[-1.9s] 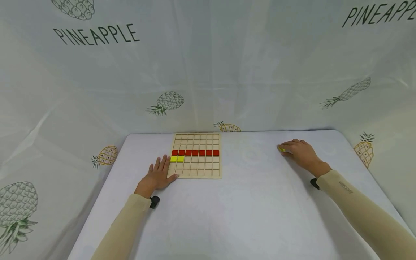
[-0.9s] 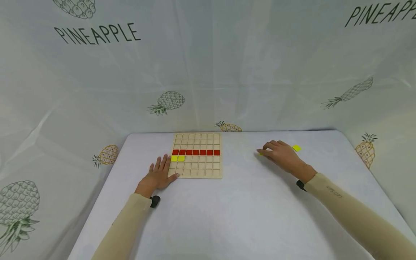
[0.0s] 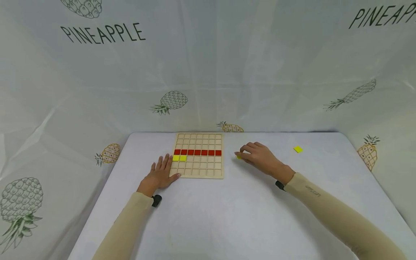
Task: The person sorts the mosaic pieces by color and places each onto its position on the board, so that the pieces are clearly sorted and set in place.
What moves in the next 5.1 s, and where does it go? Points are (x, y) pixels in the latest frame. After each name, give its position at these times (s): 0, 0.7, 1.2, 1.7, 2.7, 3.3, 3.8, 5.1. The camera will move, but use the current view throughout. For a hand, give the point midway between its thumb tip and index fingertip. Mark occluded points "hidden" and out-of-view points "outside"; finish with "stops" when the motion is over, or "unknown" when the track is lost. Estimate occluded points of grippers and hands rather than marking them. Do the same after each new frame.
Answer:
yellow square mosaic tile: (239, 157) (212, 159) (199, 159) (194, 159) (188, 158) stops
right hand: (241, 158) (213, 161) (198, 160) (193, 160) (187, 161) (189, 162) (195, 163) (275, 158)

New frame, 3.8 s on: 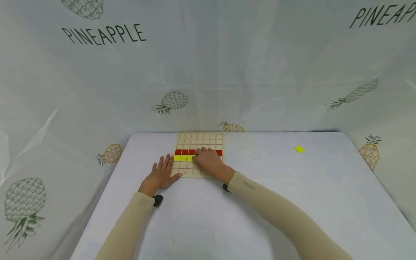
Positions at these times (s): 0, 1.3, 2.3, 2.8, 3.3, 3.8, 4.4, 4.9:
yellow square mosaic tile: (300, 149) (300, 149) (299, 151) (298, 152) (290, 153) (268, 153) (241, 156) (219, 158)
right hand: (196, 163) (276, 158) (302, 153) (301, 154) (294, 155) (270, 154) (241, 156) (219, 158)

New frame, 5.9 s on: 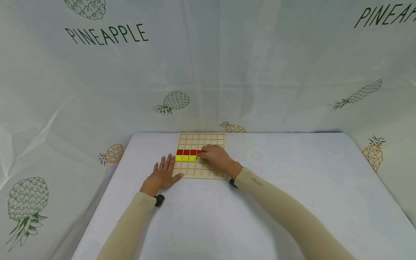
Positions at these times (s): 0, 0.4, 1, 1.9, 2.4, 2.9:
right hand: (200, 161) (198, 162) (196, 162) (206, 167) (235, 165) (264, 161)

